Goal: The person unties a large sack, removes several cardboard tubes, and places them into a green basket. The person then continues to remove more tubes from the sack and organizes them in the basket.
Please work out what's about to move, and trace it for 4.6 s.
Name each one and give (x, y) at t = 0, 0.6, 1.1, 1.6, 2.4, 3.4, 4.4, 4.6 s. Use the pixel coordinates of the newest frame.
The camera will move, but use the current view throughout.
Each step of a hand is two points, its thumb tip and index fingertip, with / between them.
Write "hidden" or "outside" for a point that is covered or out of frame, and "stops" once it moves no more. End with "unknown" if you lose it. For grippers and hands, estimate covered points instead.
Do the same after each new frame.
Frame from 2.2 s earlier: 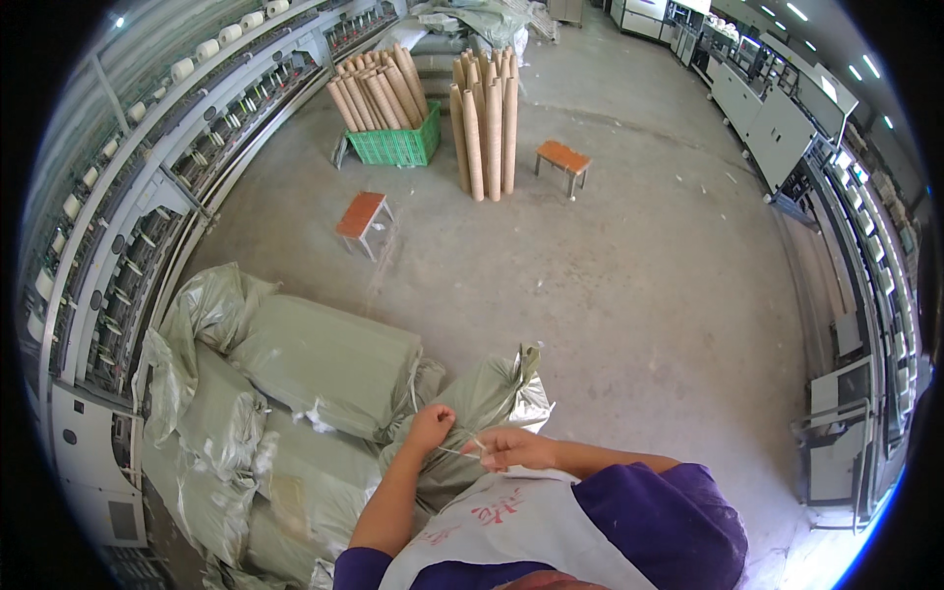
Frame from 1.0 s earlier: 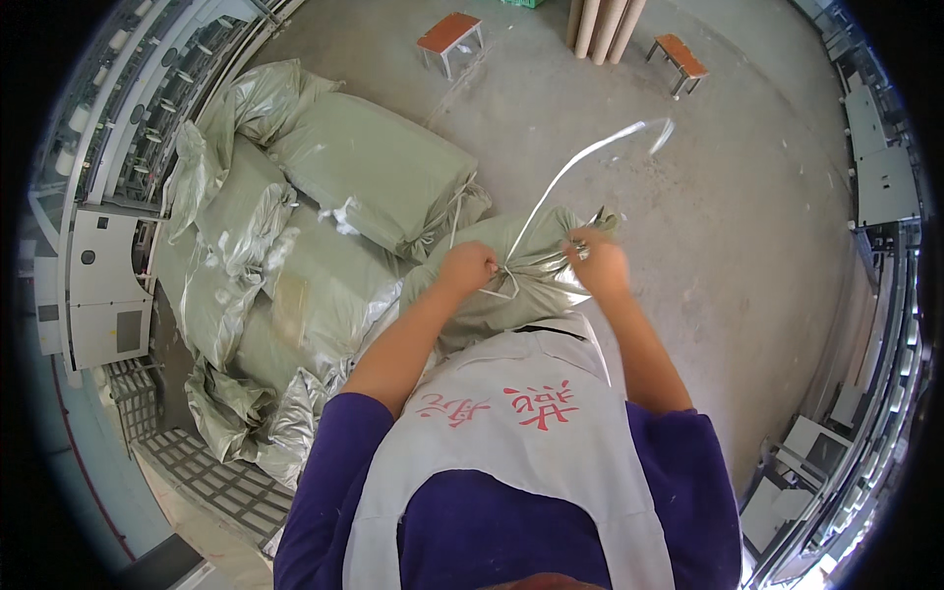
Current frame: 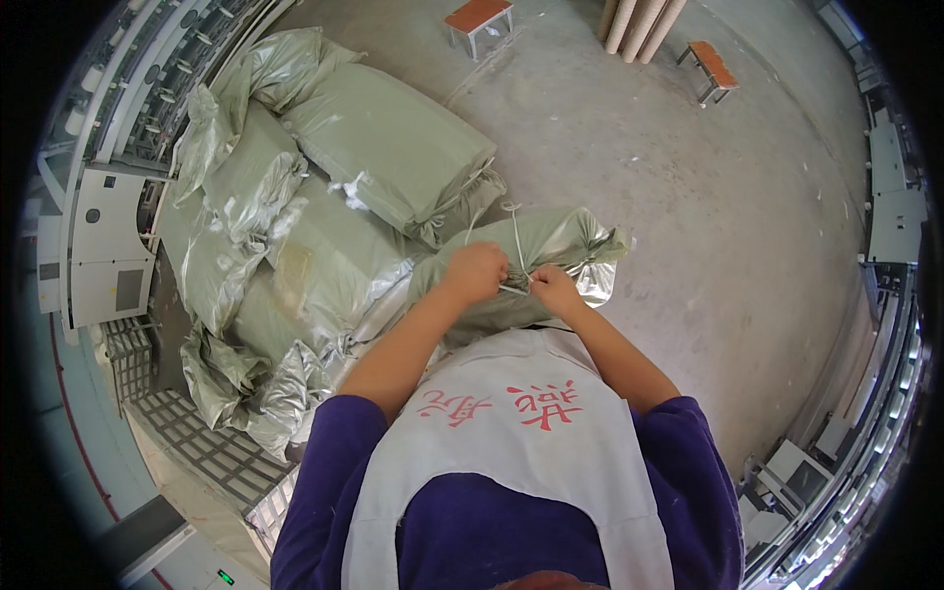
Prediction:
large green woven sack: (519, 268) (540, 258) (543, 254) (545, 255) stops
white tie string: (518, 258) (490, 262) (479, 244) (468, 243) (468, 236) (499, 231) stops
left hand: (501, 278)/(496, 275) (516, 276)/(515, 268) (511, 268)/(513, 262) (516, 280)/(520, 277) (520, 292)/(519, 289) (531, 283)/(525, 277) (521, 278)/(498, 279) (524, 288)/(498, 287)
right hand: (530, 286)/(531, 285) (518, 288)/(520, 279) (522, 293)/(520, 285) (524, 283)/(525, 271) (535, 296)/(538, 287) (521, 281)/(522, 290) (524, 307)/(528, 299) (528, 296)/(530, 297)

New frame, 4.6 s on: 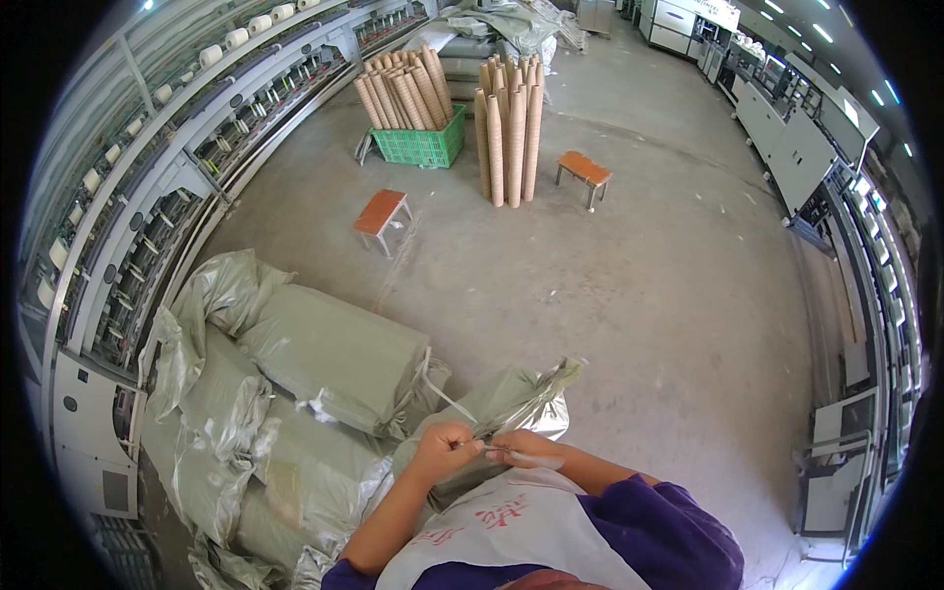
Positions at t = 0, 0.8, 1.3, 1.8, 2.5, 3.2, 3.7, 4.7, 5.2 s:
large green woven sack: (499, 416) (471, 436) (487, 429) (478, 428) (475, 436) (489, 467) (463, 521) (495, 418) (495, 403)
white tie string: (460, 412) (213, 359) (351, 407) stops
bundle of cardboard tubes: hidden hidden hidden (462, 423) (490, 452) (522, 485) (493, 537) (521, 429) (526, 402)
left hand: (480, 446)/(460, 453) (72, 418)/(91, 420) (460, 441)/(442, 409) (403, 398)/(397, 399) (425, 479)/(426, 471) (474, 557)/(473, 549) outside (526, 515)/(521, 509) (535, 476)/(529, 467)
right hand: (492, 451)/(496, 451) (524, 405)/(520, 380) (524, 384)/(522, 381) (503, 462)/(503, 439) (537, 482)/(534, 476) (565, 496)/(562, 489) (557, 534)/(551, 528) (559, 404)/(550, 408) (547, 369)/(541, 371)

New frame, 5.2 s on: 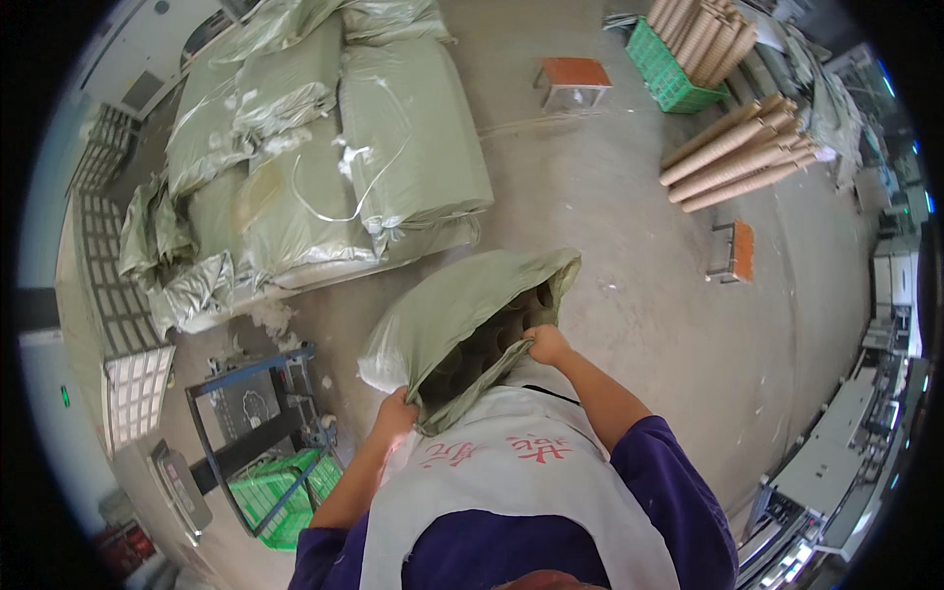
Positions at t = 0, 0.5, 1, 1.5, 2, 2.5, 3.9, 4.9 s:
large green woven sack: (465, 322) (495, 271) (495, 255) (506, 278) (505, 296) (502, 292) (594, 222) (592, 232)
bundle of cardboard tubes: (484, 351) (530, 290) (569, 206) hidden hidden hidden hidden hidden
white plastic strap: hidden hidden hidden hidden hidden hidden (422, 331) (441, 319)
left hand: (415, 410)/(421, 398) (489, 335)/(490, 324) (558, 229)/(557, 229) (441, 358)/(429, 361) (426, 383)/(437, 387) (454, 406)/(458, 412) (504, 284)/(484, 287) (559, 296)/(553, 302)
right hand: (531, 347)/(525, 342) (563, 278)/(552, 274) (611, 302)/(607, 294) (580, 270)/(587, 259) (517, 323)/(520, 321) (517, 338)/(516, 337) (675, 270)/(664, 261) (680, 280)/(681, 280)

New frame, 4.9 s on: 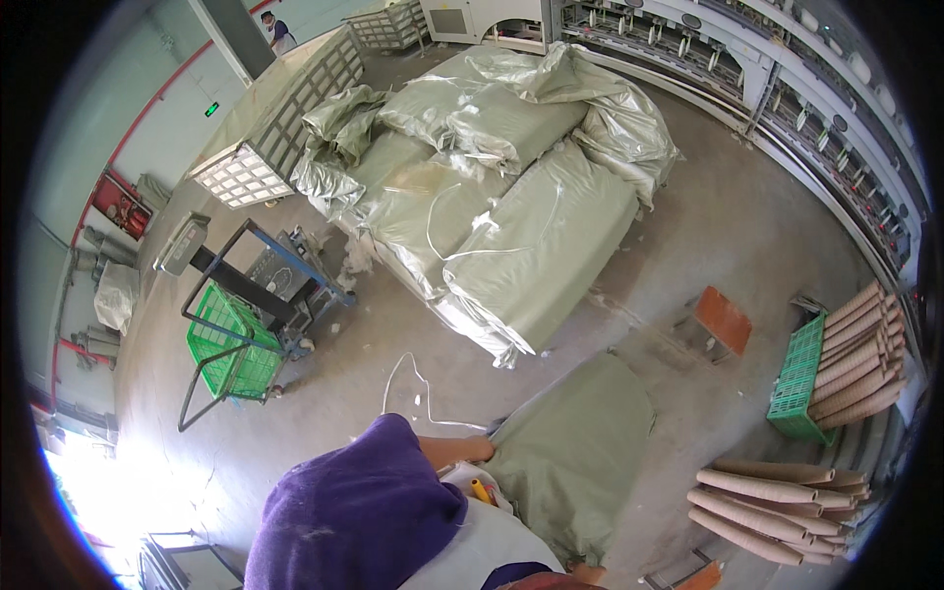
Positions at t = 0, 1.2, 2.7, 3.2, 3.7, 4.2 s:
large green woven sack: (572, 450) (636, 436) (686, 318) (709, 263) (645, 306) (656, 297)
left hand: (490, 458)/(483, 458) (525, 476)/(524, 473) (619, 407)/(609, 415) (579, 293)/(566, 298) (612, 321)/(623, 295) (633, 317)/(640, 287)
right hand: (589, 555)/(595, 557) (707, 478)/(708, 470) (756, 323)/(744, 309) (791, 251)/(779, 232) (684, 313)/(681, 282) (690, 310)/(690, 279)

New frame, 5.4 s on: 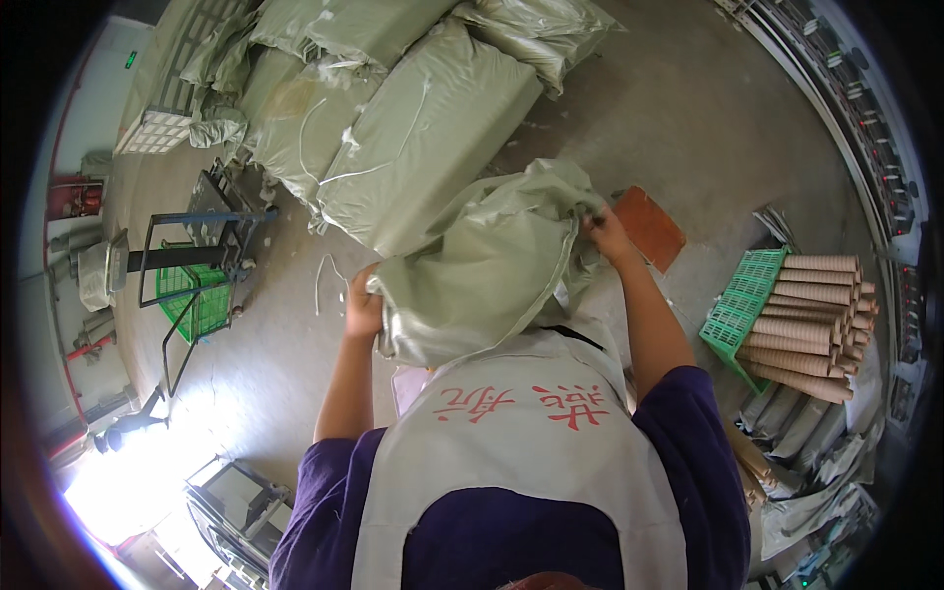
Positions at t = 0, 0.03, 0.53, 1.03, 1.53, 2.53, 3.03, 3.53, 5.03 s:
large green woven sack: (484, 265) (480, 264) (439, 240) (386, 208) (306, 183) (267, 161) (236, 223) (276, 284) (357, 309)
bundle of cardboard tubes: hidden hidden hidden hidden hidden hidden (510, 243) (525, 229) (519, 230)
left hand: (381, 288)/(387, 264) (373, 289)/(379, 266) (272, 327)/(287, 309) (257, 376)/(268, 365) (195, 376)/(202, 368) unknown
right hand: (575, 224)/(580, 197) (582, 217)/(585, 194) (591, 205)/(574, 206) (581, 211)/(569, 212) (580, 208)/(563, 210) (573, 199)/(563, 195) (541, 217)/(558, 186) (548, 228)/(559, 197) (539, 247)/(550, 214)

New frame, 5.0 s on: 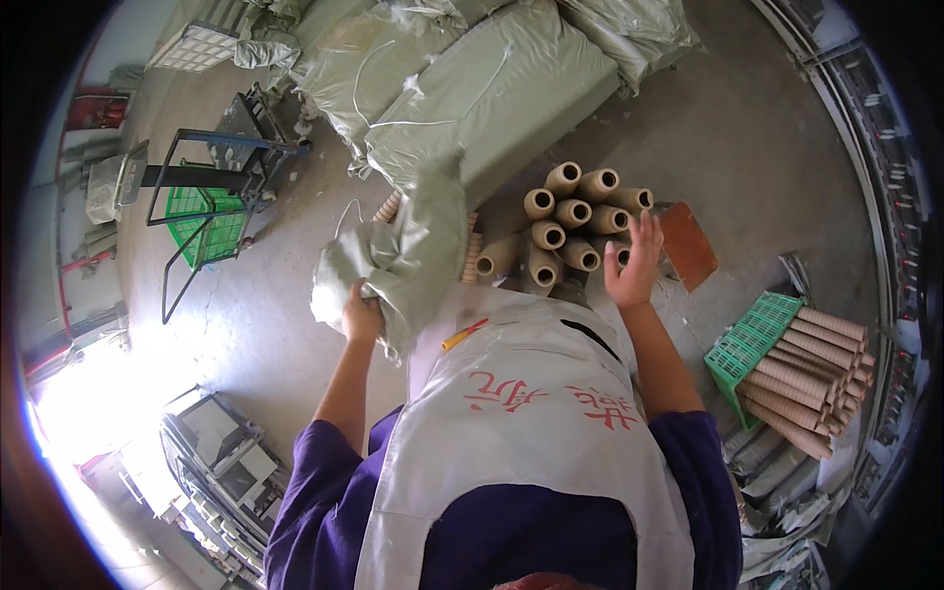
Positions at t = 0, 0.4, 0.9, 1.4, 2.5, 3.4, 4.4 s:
large green woven sack: (395, 265) (385, 290) (380, 389) (411, 455) (333, 489) hidden (255, 308)
left hand: (370, 299)/(362, 280) (324, 328)/(318, 327) (371, 464)/(370, 464) (404, 517)/(402, 512) unknown
right hand: (612, 245)/(633, 217) (587, 281)/(594, 250) (577, 317)/(565, 295) (523, 384)/(503, 378) (318, 448)/(322, 447) (236, 398)/(244, 368) (275, 342)/(282, 334)

